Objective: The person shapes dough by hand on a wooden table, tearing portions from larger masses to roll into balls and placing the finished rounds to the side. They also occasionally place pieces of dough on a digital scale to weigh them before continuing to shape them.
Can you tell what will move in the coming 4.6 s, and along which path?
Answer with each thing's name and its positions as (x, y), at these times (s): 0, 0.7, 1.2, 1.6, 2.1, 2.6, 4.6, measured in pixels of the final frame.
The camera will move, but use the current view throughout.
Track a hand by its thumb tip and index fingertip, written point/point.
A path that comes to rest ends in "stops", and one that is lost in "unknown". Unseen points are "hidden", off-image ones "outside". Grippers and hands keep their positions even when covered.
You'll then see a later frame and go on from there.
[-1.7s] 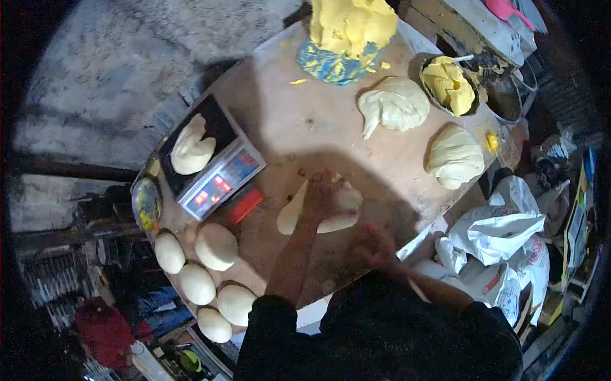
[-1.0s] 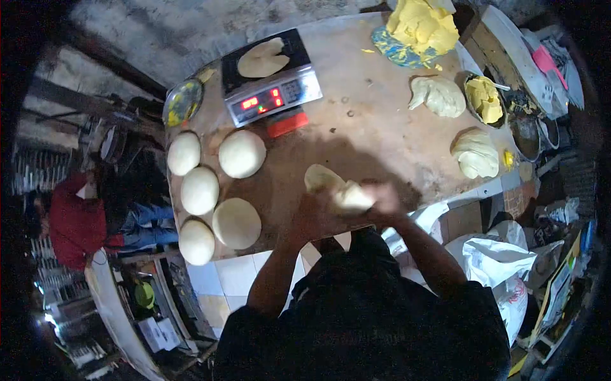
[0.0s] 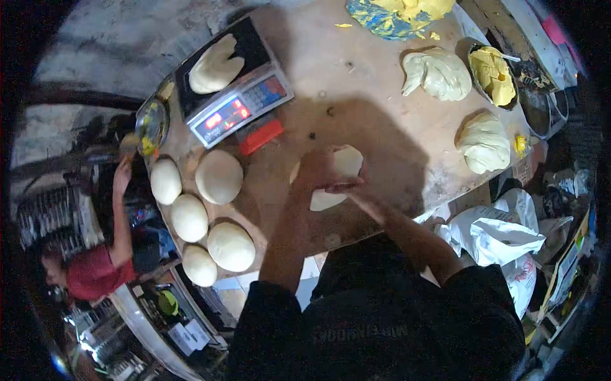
pale dough portion: (333, 176) (349, 217) (341, 175) (335, 202) (354, 212) (352, 159) (328, 217)
left hand: (355, 191)/(344, 157) (359, 269)/(353, 244) (326, 149)/(318, 129) (357, 199)/(347, 175) (349, 241)/(344, 220) (341, 146)/(334, 125) (323, 232)/(299, 217)
right hand: (348, 174)/(340, 165) (352, 265)/(347, 243) (387, 144)/(387, 137) (338, 218)/(339, 187) (353, 271)/(354, 248) (340, 122)/(344, 116) (346, 208)/(347, 191)

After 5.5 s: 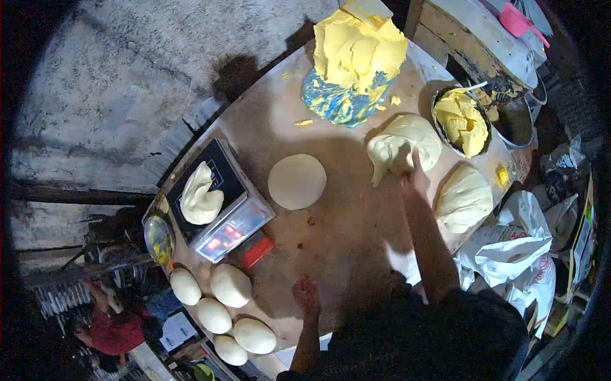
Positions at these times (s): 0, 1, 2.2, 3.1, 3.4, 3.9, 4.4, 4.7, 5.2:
pale dough portion: (405, 146) (325, 300) (323, 317) (310, 293) (322, 336) (346, 310) (317, 277) stops
red plastic dough scraper: (256, 251) (256, 251) (256, 251) (256, 251) (256, 251) (256, 251) (260, 249) (249, 247) (244, 246)
left hand: (311, 280)/(304, 275) (308, 338)/(297, 332) (336, 354)/(328, 345) (325, 303)/(312, 285) (335, 339)/(320, 322) (354, 343)/(346, 328) (269, 248)/(256, 240) (265, 249)/(254, 240) (264, 252)/(244, 248)
right hand: (413, 154)/(406, 161) (314, 308)/(304, 296) (342, 342)/(330, 342) (311, 320)/(310, 290) (327, 365)/(318, 345) (361, 334)/(355, 324) (364, 249)/(365, 243) (365, 249)/(365, 243) (378, 261)/(380, 254)

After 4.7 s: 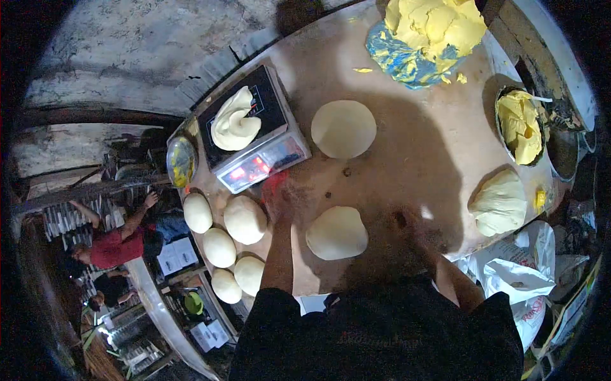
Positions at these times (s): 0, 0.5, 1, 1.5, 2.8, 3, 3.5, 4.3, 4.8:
pale dough portion: (336, 232) (336, 232) (341, 245) (334, 287) (351, 229) (342, 249) (331, 258) (306, 236) (294, 204)
left hand: (292, 189)/(282, 177) (289, 193)/(270, 184) (343, 254)/(331, 233) (338, 322)/(341, 304) (361, 240)/(359, 206) (340, 258)/(332, 237) (324, 270)/(305, 251) (304, 256)/(292, 240) (312, 246)/(296, 242)
right hand: (394, 218)/(396, 212) (402, 235)/(406, 228) (351, 287)/(342, 253) (331, 322)/(330, 307) (366, 219)/(372, 199) (341, 242)/(346, 225) (318, 255)/(320, 239) (319, 222)/(316, 217) (408, 218)/(395, 216)

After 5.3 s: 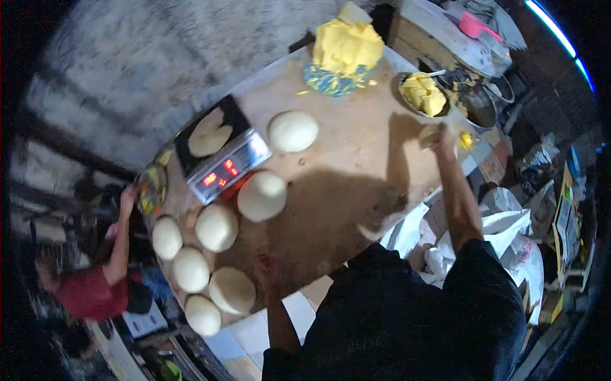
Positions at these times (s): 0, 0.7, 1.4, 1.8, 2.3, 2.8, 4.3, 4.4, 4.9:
pale dough portion: (432, 136) (354, 201) (365, 185) (345, 240) (343, 232) (327, 197) (339, 178) (333, 186) (346, 218)
left hand: (268, 260)/(262, 257) (294, 269)/(281, 267) (379, 200)/(369, 176) (360, 272)/(349, 255) (334, 265)/(332, 250) (346, 192)/(329, 171) (345, 173)/(332, 160) (343, 188)/(330, 176) (356, 235)/(347, 227)
right hand: (436, 125)/(432, 126) (371, 191)/(360, 176) (367, 200)/(373, 182) (360, 262)/(350, 248) (369, 245)/(359, 238) (335, 206)/(342, 189) (344, 184)/(345, 173) (338, 183)/(333, 179) (347, 243)/(341, 226)

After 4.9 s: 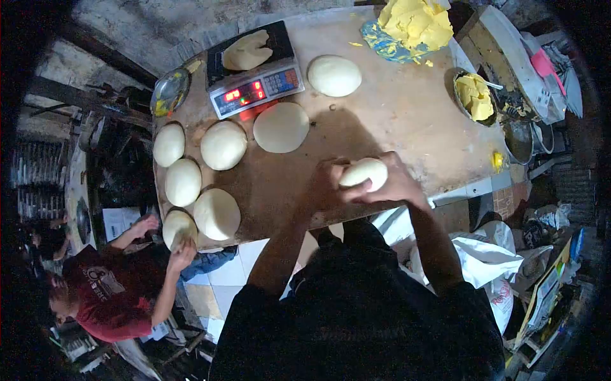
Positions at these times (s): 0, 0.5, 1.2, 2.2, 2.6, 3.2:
pale dough portion: (363, 175) (364, 157) (358, 149) (336, 209) (329, 197) (273, 190)
left hand: (366, 197)/(358, 186) (351, 152)/(347, 138) (360, 145)/(353, 115) (334, 212)/(312, 190) (316, 208)/(291, 194) (264, 203)/(252, 193)
right hand: (354, 201)/(354, 182) (373, 140)/(373, 132) (387, 141)/(384, 131) (324, 194)/(323, 185) (357, 166)/(355, 171) (296, 161)/(296, 162)

